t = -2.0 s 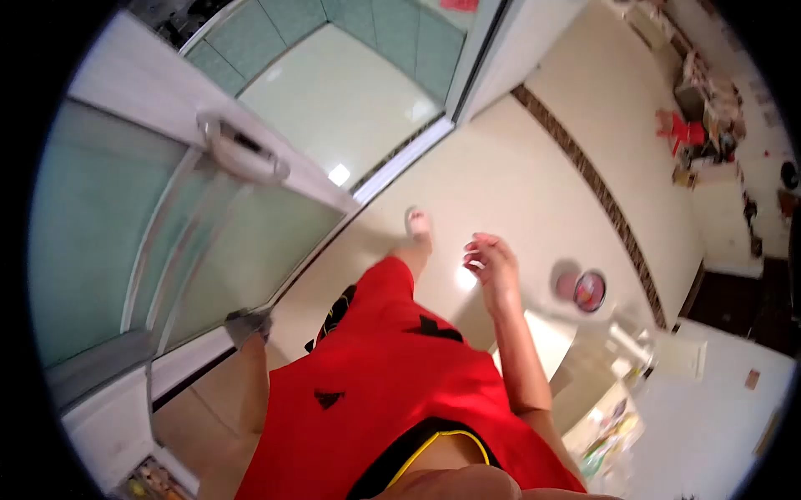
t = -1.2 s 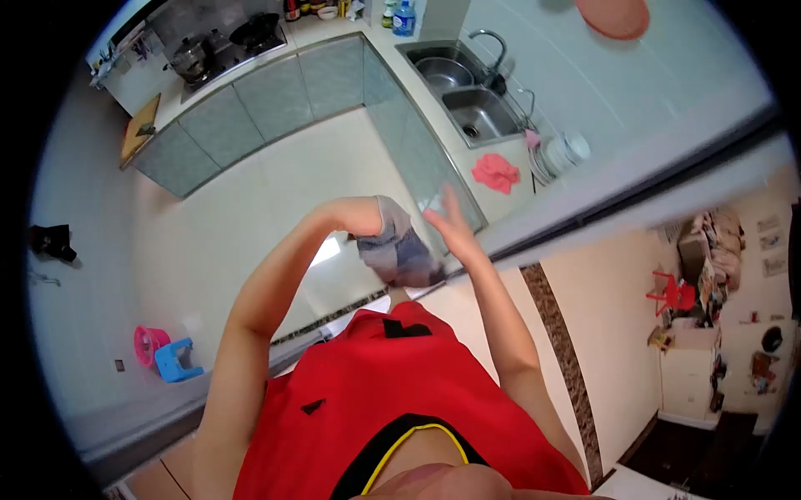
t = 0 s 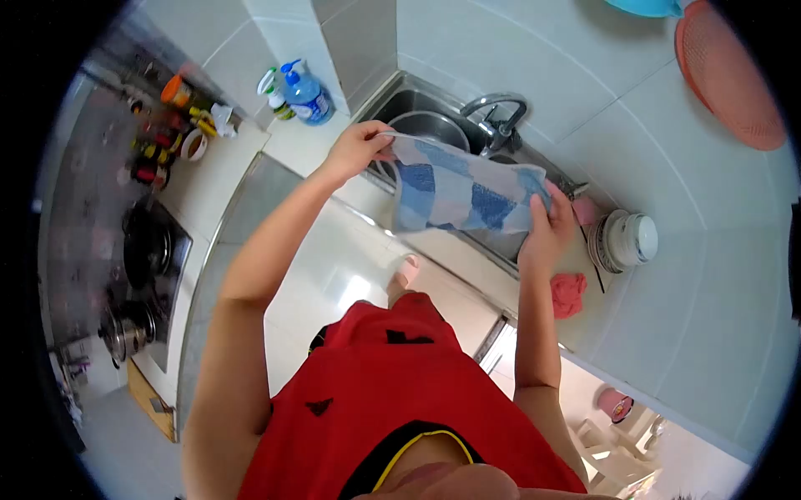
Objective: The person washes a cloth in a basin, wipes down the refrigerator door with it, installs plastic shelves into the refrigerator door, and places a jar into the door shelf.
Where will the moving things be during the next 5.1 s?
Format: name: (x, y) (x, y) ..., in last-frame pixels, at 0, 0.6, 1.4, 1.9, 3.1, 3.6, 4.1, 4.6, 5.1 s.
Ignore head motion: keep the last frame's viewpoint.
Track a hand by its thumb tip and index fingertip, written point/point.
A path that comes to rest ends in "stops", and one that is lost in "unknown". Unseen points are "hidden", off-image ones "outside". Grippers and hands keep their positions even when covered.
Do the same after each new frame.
blue and gray checkered cloth: (461, 191) (422, 158) (421, 162) (428, 151) (421, 162) (422, 152) (414, 152) (427, 158) (421, 159)
left hand: (386, 136)/(394, 140) (403, 144)/(403, 137) (429, 147)/(426, 139) (424, 148)/(422, 141) (433, 156)/(433, 144) (405, 144)/(404, 141) (432, 152)/(428, 144) (421, 145)/(412, 141) (438, 157)/(432, 147)
right hand: (531, 199)/(541, 183) (409, 169)/(412, 164) (438, 151)/(443, 155) (449, 142)/(451, 148) (427, 170)/(415, 167) (440, 154)/(455, 164) (436, 157)/(416, 160) (446, 161)/(443, 169) (432, 160)/(419, 160)

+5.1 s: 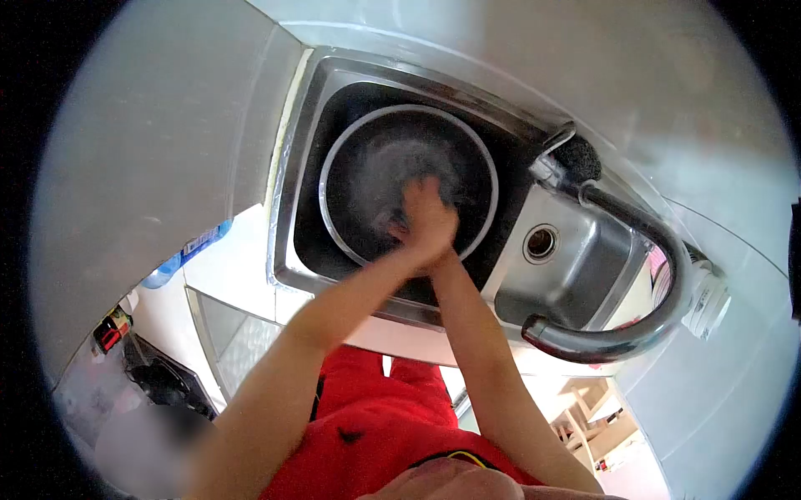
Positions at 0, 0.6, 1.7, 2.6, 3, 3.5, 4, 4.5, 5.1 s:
blue and gray checkered cloth: (416, 203) (412, 202) (412, 193) (428, 183) (449, 210) (420, 205) (439, 247) (405, 229) (434, 239)
left hand: (447, 204)/(432, 181) (424, 188)/(425, 160) (422, 171)/(418, 143) (409, 194)/(417, 168) (481, 255)/(485, 226) (423, 226)/(434, 187) (439, 263)/(445, 227) (435, 219)/(423, 210) (418, 225)/(450, 241)
right hand: (435, 197)/(411, 191) (437, 219)/(439, 223) (429, 223)/(422, 227) (434, 206)/(468, 202) (467, 177)/(432, 170) (441, 211)/(455, 215) (449, 208)/(427, 201) (403, 223)/(433, 198) (460, 195)/(442, 160)

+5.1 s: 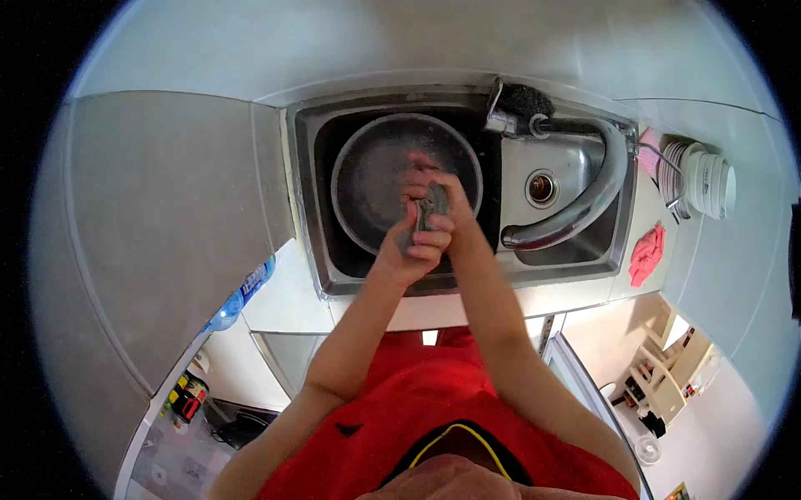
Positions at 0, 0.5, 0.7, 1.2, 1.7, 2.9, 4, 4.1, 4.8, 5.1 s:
blue and gray checkered cloth: (427, 210) (417, 217) (419, 227) (407, 222) hidden (615, 344) (684, 387) (692, 383) (699, 401) (701, 404)
left hand: (410, 204)/(439, 207) (426, 220)/(425, 234) (427, 240)/(437, 246) (427, 231)/(421, 234) (426, 242)/(414, 235) (583, 371)/(579, 333) (700, 374)/(697, 375) (706, 379)/(704, 381) (702, 405)/(705, 400) (701, 411)/(705, 405)
right hand: (433, 170)/(411, 151) (400, 171)/(389, 165) (402, 179)/(382, 173) (398, 193)/(393, 179) (426, 204)/(426, 206) (658, 341)/(646, 320) (677, 398)/(678, 390) (679, 390)/(680, 383) (695, 397)/(696, 397) (696, 408)/(696, 406)

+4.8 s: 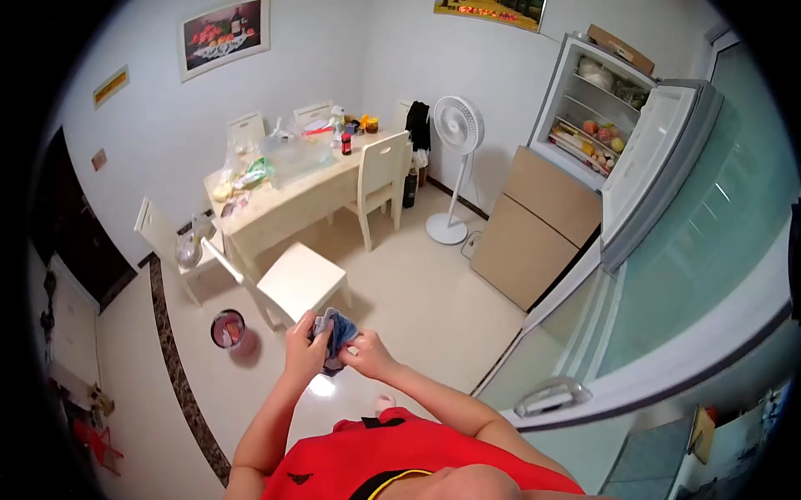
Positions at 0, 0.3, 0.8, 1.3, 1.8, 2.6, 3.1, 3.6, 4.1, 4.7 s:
blue and gray checkered cloth: (334, 337) (331, 266) (364, 166) (365, 187) (460, 160) (509, 174) (477, 163) (490, 155) (536, 211) (538, 205)
left hand: (331, 325)/(315, 332) (340, 257)/(321, 258) (333, 168)/(325, 163) (362, 171)/(359, 171) (443, 157)/(459, 165) (489, 160)/(490, 169) (490, 151)/(500, 163) (502, 156)/(505, 164) (525, 188)/(530, 193) (544, 188)/(543, 195)
right hand: (339, 354)/(336, 339) (350, 263)/(348, 261) (408, 163)/(400, 151) (420, 180)/(417, 184) (448, 176)/(452, 176) (500, 167)/(498, 168) (530, 100)/(525, 94) (486, 153)/(492, 152) (549, 203)/(543, 203) (553, 241)/(545, 232)

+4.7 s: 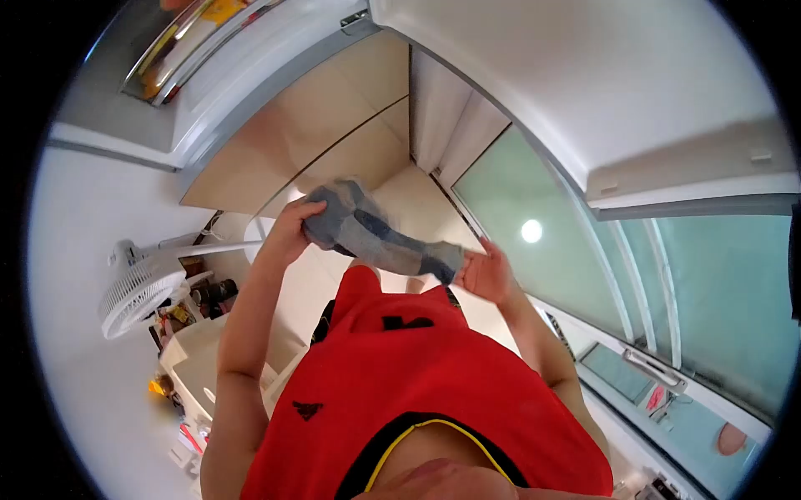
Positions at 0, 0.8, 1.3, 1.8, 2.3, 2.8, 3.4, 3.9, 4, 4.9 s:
blue and gray checkered cloth: (373, 235) (416, 170) (431, 75) hidden hidden hidden hidden hidden hidden outside
left hand: (322, 199)/(331, 195) (331, 131)/(341, 124) outside unknown
right hand: (477, 239)/(448, 244) (493, 217)/(498, 196) (583, 131)/(588, 118) unknown

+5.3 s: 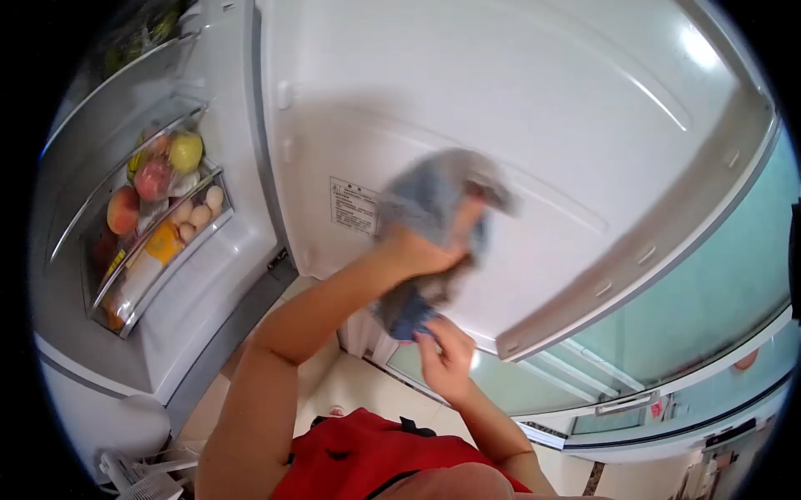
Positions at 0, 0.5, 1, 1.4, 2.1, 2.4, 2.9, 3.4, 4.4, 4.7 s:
blue and gray checkered cloth: (432, 231) (470, 244) (421, 277) (372, 233) (491, 329) (625, 225) (640, 243) (520, 313) (331, 311) (407, 337)
left hand: (468, 226)/(475, 199) (488, 238)/(508, 212) (445, 254)/(457, 231) (388, 202)/(357, 161) (498, 320)/(523, 308) (637, 198)/(680, 155) (655, 209)/(708, 199) (527, 316)/(551, 295) (330, 289)/(337, 277) (417, 331)/(432, 319)
right hand: (425, 332)/(425, 325) (475, 334)/(481, 324) (464, 336)/(466, 330) (437, 323)/(437, 309) (472, 377)/(475, 372) (553, 342)/(559, 330) (559, 352)/(568, 340) (482, 381)/(483, 375) (358, 359)/(355, 349) (419, 383)/(419, 375)

